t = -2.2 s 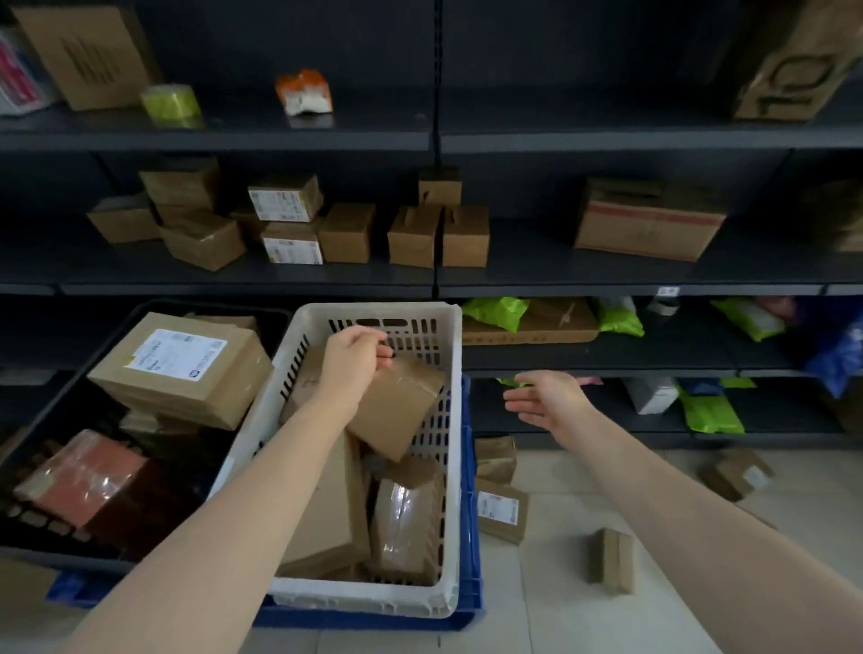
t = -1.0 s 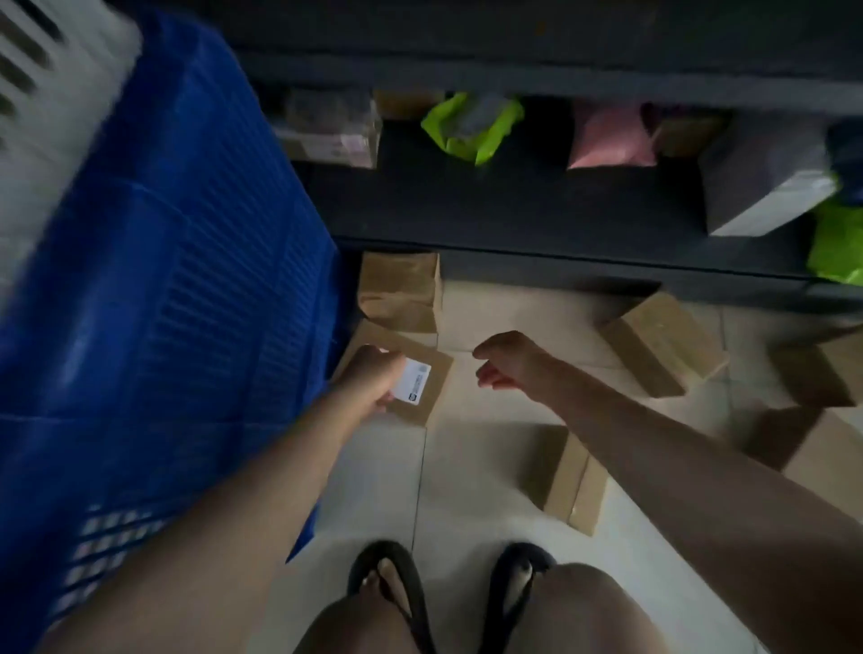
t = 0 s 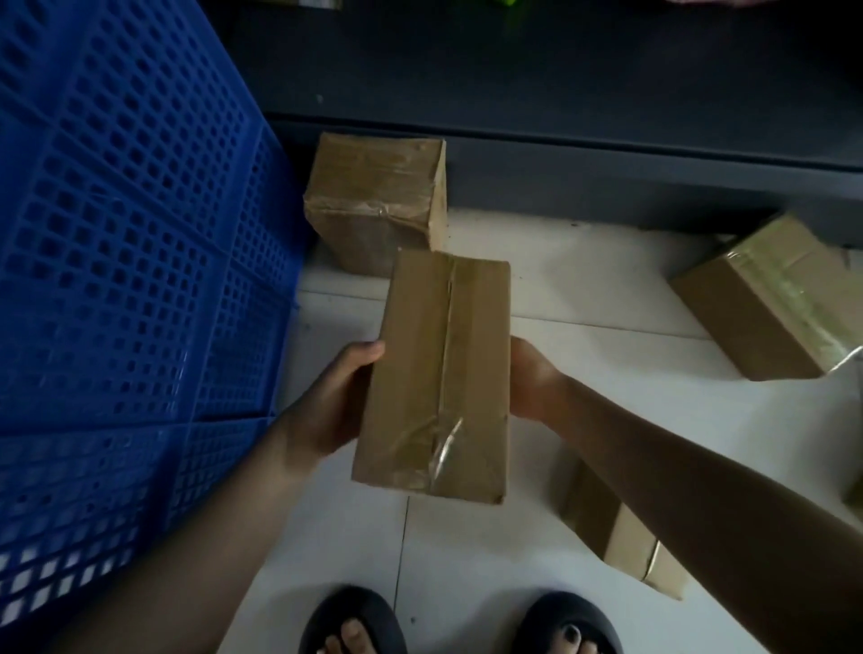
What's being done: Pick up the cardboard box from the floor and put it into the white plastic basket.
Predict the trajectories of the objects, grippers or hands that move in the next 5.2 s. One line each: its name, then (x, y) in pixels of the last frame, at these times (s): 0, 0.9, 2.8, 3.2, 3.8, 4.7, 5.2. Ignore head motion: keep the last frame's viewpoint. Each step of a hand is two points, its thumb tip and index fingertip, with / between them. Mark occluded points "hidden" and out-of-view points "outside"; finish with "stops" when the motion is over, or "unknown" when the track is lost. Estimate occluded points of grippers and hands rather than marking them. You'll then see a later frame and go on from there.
cardboard box with white label: (438, 378) (429, 363) hidden hidden hidden hidden hidden
worn taped cardboard box: (378, 200) (378, 200) (391, 363) (425, 381) (473, 406) hidden hidden
left hand: (400, 336)/(432, 345) (400, 339)/(406, 352) unknown
right hand: (476, 340)/(460, 350) (490, 338)/(482, 353) (459, 281)/(448, 300) unknown

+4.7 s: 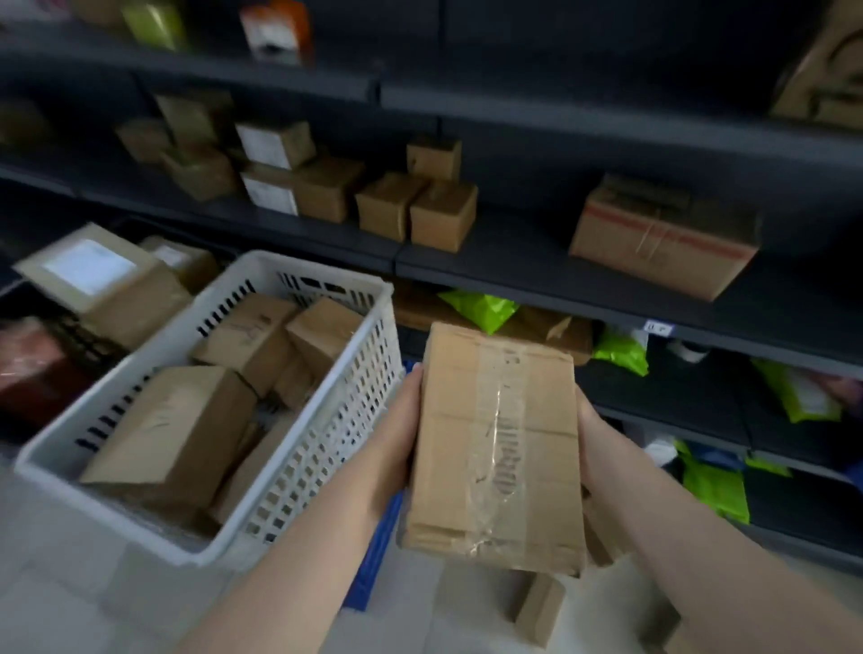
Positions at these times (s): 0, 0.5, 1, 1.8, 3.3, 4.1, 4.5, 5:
worn taped cardboard box: hidden hidden outside outside (8, 330) outside hidden hidden

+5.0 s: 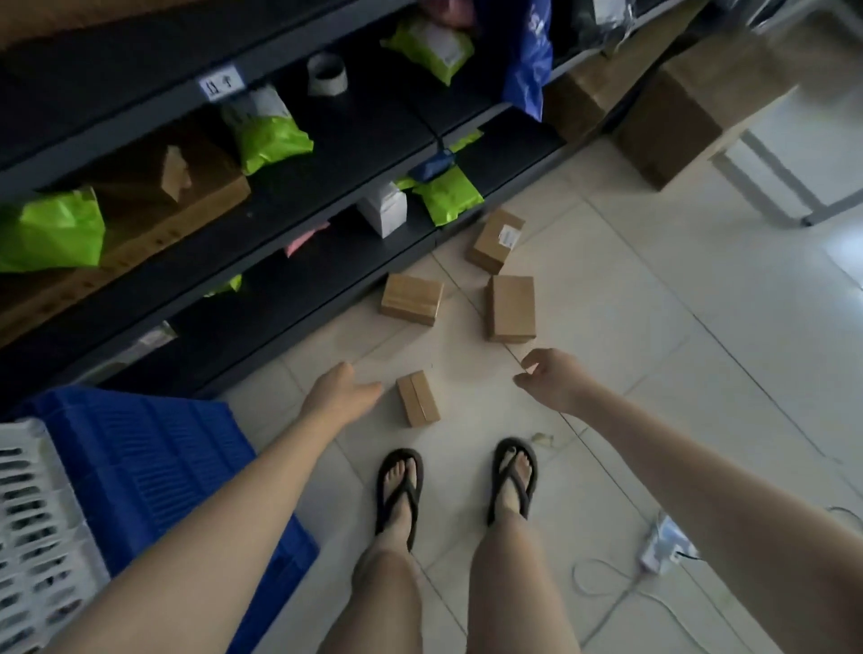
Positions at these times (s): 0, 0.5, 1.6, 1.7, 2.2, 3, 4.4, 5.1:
small cardboard box with yellow-taped label: (417, 398) (416, 400) (412, 363) (415, 360) (407, 359) (391, 390) hidden hidden
cardboard box with blue-and-white label: (411, 298) (411, 298) (411, 298) (411, 298) (411, 298) (397, 314) (359, 375) outside
cardboard box with yellow-cornered label and scribble: (511, 307) (506, 307) (452, 365) stops
left hand: (380, 383)/(353, 383) (451, 381)/(409, 396) (412, 354)/(409, 350) (412, 354)/(410, 346) (406, 348)/(401, 341) (361, 363)/(363, 351) (336, 390)/(352, 385) outside
right hand: (515, 376)/(521, 367) (484, 329)/(512, 315) (460, 344)/(471, 342) (460, 340)/(470, 349) (469, 327)/(469, 330) (390, 338)/(413, 309) (377, 353)/(374, 368) (135, 278)/(101, 321)

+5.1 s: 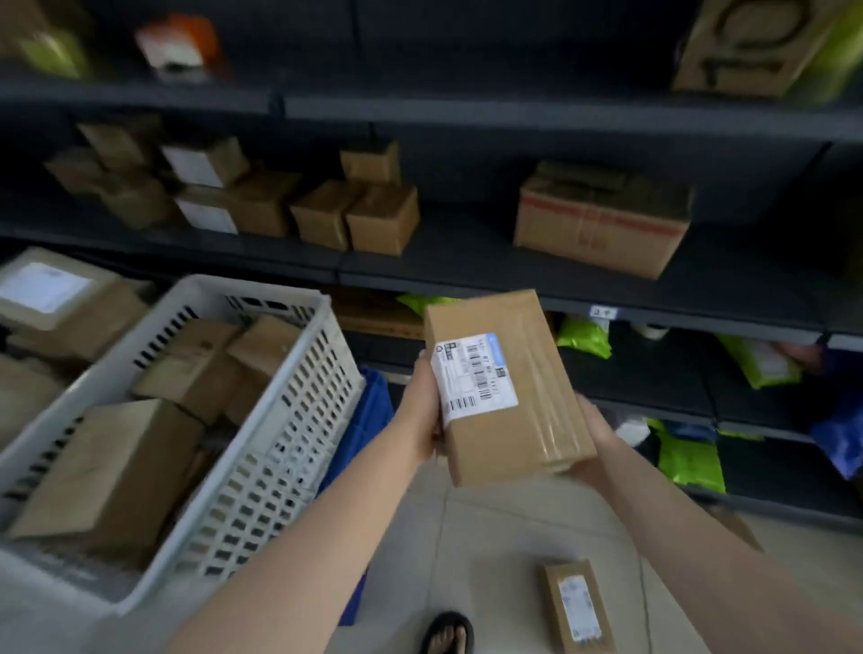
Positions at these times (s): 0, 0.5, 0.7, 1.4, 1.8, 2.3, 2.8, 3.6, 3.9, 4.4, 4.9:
cardboard box with blue-and-white label: (507, 387) (187, 419) outside outside outside outside outside stops
left hand: (447, 351)/(493, 381) (95, 378)/(134, 422) outside outside outside outside outside outside outside (297, 525)/(329, 517) (666, 504)/(672, 474)
right hand: (548, 393)/(538, 404) (243, 420)/(226, 434) (49, 386)/outside outside outside outside outside outside outside/(35, 370) (342, 642)/(380, 608) outside/(769, 645)

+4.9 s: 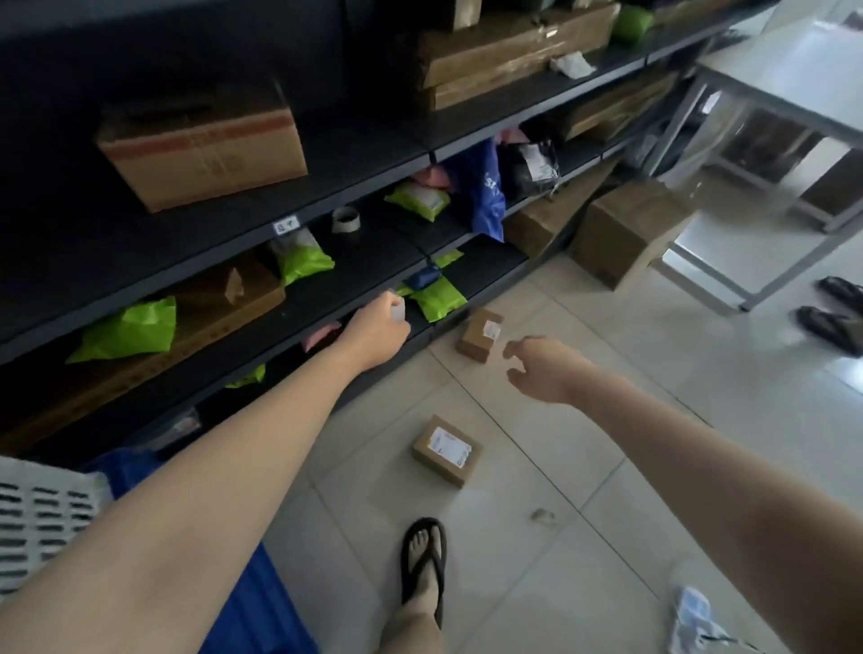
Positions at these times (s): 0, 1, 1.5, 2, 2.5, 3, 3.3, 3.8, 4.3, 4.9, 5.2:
cardboard box with yellow-cornered label and scribble: (446, 450) (446, 450) (446, 450) (446, 450) (446, 450) (420, 417) (393, 427) (268, 473) outside outside outside
cardboard box marked 2614: (480, 334) (482, 334) (474, 363) (445, 379) (445, 404) (450, 442) (433, 376) (278, 358) outside outside outside
left hand: (407, 322)/(399, 301) (472, 342)/(465, 336) (465, 363)/(466, 363) (425, 372)/(434, 372) (414, 397)/(430, 397) (409, 425)/(428, 420) (377, 355)/(405, 351) (151, 368)/(203, 375) outside outside outside
right hand: (513, 368)/(506, 351) (493, 340)/(498, 348) (482, 355)/(473, 364) (458, 364)/(459, 370) (451, 385)/(445, 381) (448, 406)/(444, 419) (435, 340)/(431, 350) (259, 302)/(262, 326) outside outside outside

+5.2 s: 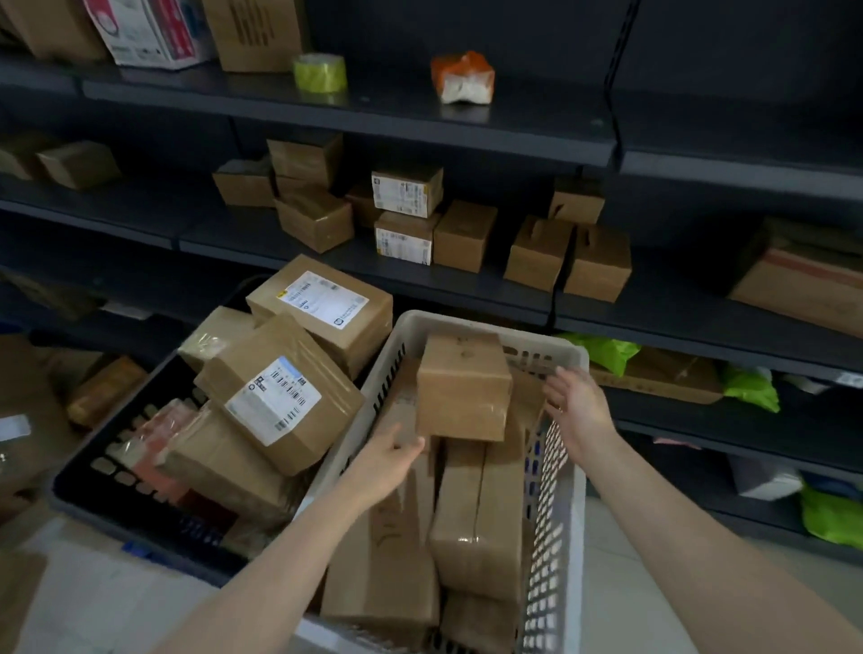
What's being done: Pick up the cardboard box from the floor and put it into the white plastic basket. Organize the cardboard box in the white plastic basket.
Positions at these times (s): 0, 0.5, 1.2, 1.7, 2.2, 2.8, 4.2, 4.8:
cardboard box with yellow-cornered label and scribble: (479, 512) (485, 486) (498, 456) (470, 437) (397, 484) (369, 492) (426, 415) (484, 531)
plain cardboard box with glossy tape: (479, 623) (479, 623) (479, 623) (479, 623) (479, 623) (485, 577) (538, 467) (728, 433)
left hand: (427, 430)/(408, 416) (402, 567)/(369, 488) (430, 455)/(407, 433) (394, 445)/(415, 430) (336, 447)/(343, 426) (397, 502)/(403, 437) (437, 459)/(388, 373) (535, 611)/(487, 494)
right hand: (552, 371)/(564, 365) (446, 509)/(518, 469) (497, 478)/(544, 455) (511, 488)/(502, 477) (426, 501)/(433, 495) (470, 581)/(490, 571) (507, 443)/(564, 407) (693, 420)/(848, 409)

